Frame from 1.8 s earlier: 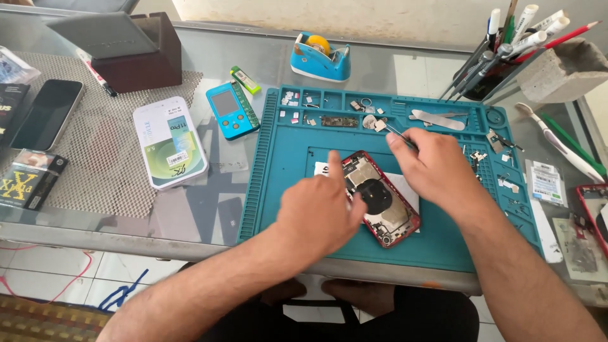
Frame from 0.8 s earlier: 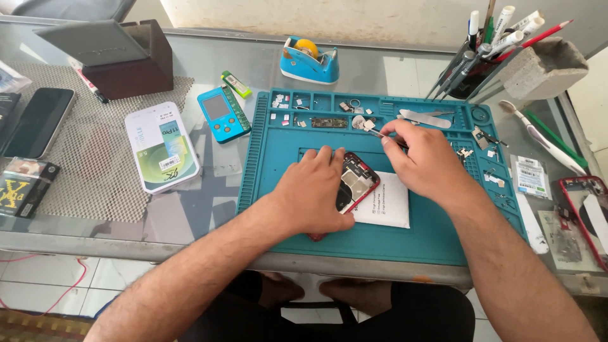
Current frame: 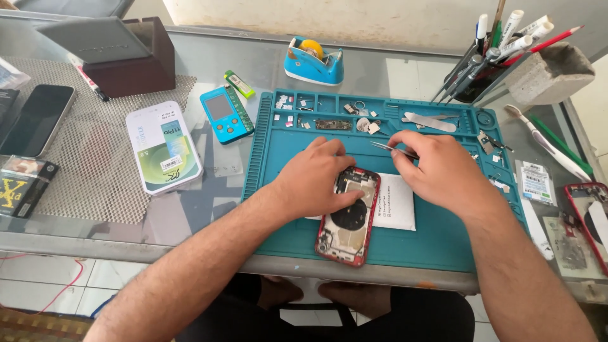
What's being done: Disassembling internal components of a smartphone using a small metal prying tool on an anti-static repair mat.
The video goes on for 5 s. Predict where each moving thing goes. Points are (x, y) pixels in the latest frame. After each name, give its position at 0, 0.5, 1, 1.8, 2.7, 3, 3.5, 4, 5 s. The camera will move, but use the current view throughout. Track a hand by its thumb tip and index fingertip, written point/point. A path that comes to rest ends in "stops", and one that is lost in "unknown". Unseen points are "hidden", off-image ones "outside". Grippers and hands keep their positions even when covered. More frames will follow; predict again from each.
red phone housing: (349, 216) (352, 216) (351, 216) (354, 217) (369, 213) (380, 194) (371, 192) stops
thin metal prying tool: (395, 151) (383, 165) (389, 177) (388, 175) (378, 196) (386, 181) (366, 166) (357, 168) (356, 166)
left hand: (357, 195)/(353, 163) (356, 194)/(343, 167) (348, 182)/(348, 158) (329, 222)/(339, 170) (324, 228)/(342, 169) (323, 220)/(344, 151) (333, 221)/(335, 168) (336, 218)/(331, 168) (336, 216)/(331, 168)
right hand: (397, 154)/(389, 147) (390, 169)/(380, 163) (392, 186)/(387, 172) (390, 186)/(385, 180) (359, 236)/(380, 193) (380, 223)/(377, 170) (372, 173)/(361, 160) (369, 171)/(357, 169) (367, 169)/(354, 168)

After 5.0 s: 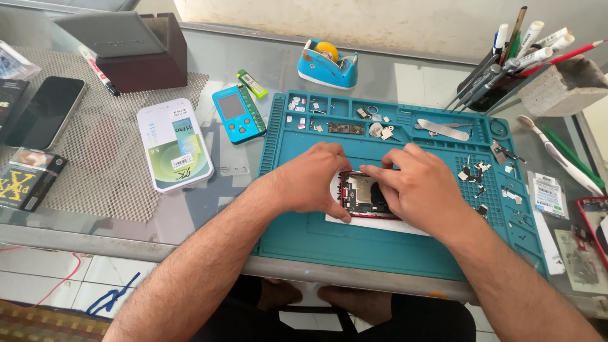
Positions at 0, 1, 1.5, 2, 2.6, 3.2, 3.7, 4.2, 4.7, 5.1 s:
left hand: (348, 221)/(343, 172) (348, 222)/(342, 171) (348, 222)/(342, 172) (348, 222)/(343, 171) (349, 223)/(342, 171) (352, 164)/(352, 163) (317, 156)/(313, 160) (334, 186)/(335, 161) (350, 219)/(343, 172) (350, 220)/(343, 173)
right hand: (381, 175)/(367, 173) (381, 169)/(368, 170) (378, 172)/(366, 172) (379, 170)/(363, 172) (376, 181)/(362, 184) (377, 167)/(366, 161) (379, 166)/(369, 161) (377, 173)/(367, 169) (379, 173)/(366, 173) (379, 174)/(364, 176)

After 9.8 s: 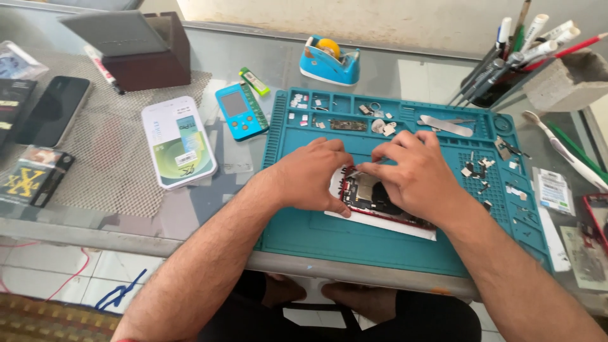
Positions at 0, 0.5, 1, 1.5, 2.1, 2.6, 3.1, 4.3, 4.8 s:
red phone housing: (387, 198) (464, 247) (447, 228) (378, 208) stops
thin metal prying tool: (370, 166) (466, 200) (461, 181) (379, 162) (375, 159) stops
left hand: (351, 216)/(351, 165) (422, 240)/(443, 194) (401, 227)/(424, 184) (342, 216)/(350, 161) (344, 213)/(346, 163) (345, 210)/(345, 164) (345, 209)/(346, 166) stops
right hand: (379, 167)/(367, 170) (473, 212)/(466, 197) (465, 188)/(457, 179) (383, 164)/(375, 163) (382, 160)/(373, 159) (385, 158)/(374, 157) (387, 156)/(373, 160) stops

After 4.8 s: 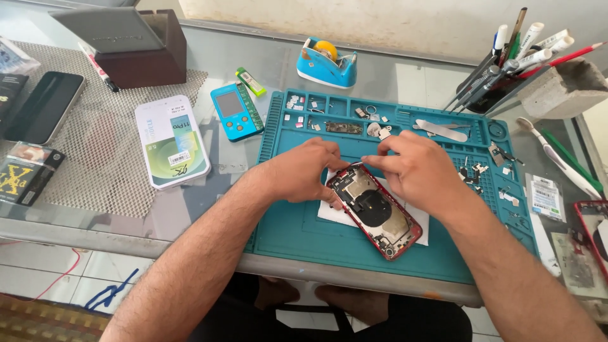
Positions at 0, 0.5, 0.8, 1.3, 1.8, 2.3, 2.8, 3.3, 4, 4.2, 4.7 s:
left hand: (342, 209)/(345, 170) (342, 209)/(344, 170) (342, 208)/(344, 170) (342, 209)/(344, 171) (342, 209)/(343, 172) (341, 209)/(343, 171) (342, 210)/(344, 170) (341, 209)/(344, 170) (341, 209)/(344, 171) (341, 209)/(344, 171) (346, 180)/(355, 150)
right hand: (382, 161)/(369, 165) (384, 160)/(370, 164) (383, 163)/(370, 166) (384, 160)/(371, 163) (380, 163)/(366, 166) (383, 161)/(369, 165) (384, 161)/(369, 165) (380, 163)/(365, 166) (376, 164)/(363, 166) (377, 163)/(365, 165) (369, 166)/(361, 160)

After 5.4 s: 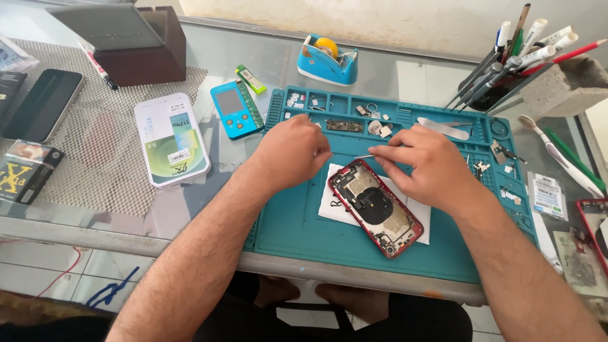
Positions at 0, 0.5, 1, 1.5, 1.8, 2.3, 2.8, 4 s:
left hand: (325, 153)/(325, 152) (326, 167)/(326, 162) (341, 205)/(342, 167) (340, 204)/(343, 168) (341, 204)/(347, 169) (341, 202)/(348, 167) (340, 203)/(349, 166) (340, 170)/(343, 170)
right hand: (379, 157)/(374, 152) (382, 161)/(376, 156) (377, 164)/(370, 161) (376, 162)/(364, 163) (377, 162)/(363, 163) (379, 162)/(364, 163) (377, 163)/(369, 163) (369, 164)/(367, 158)

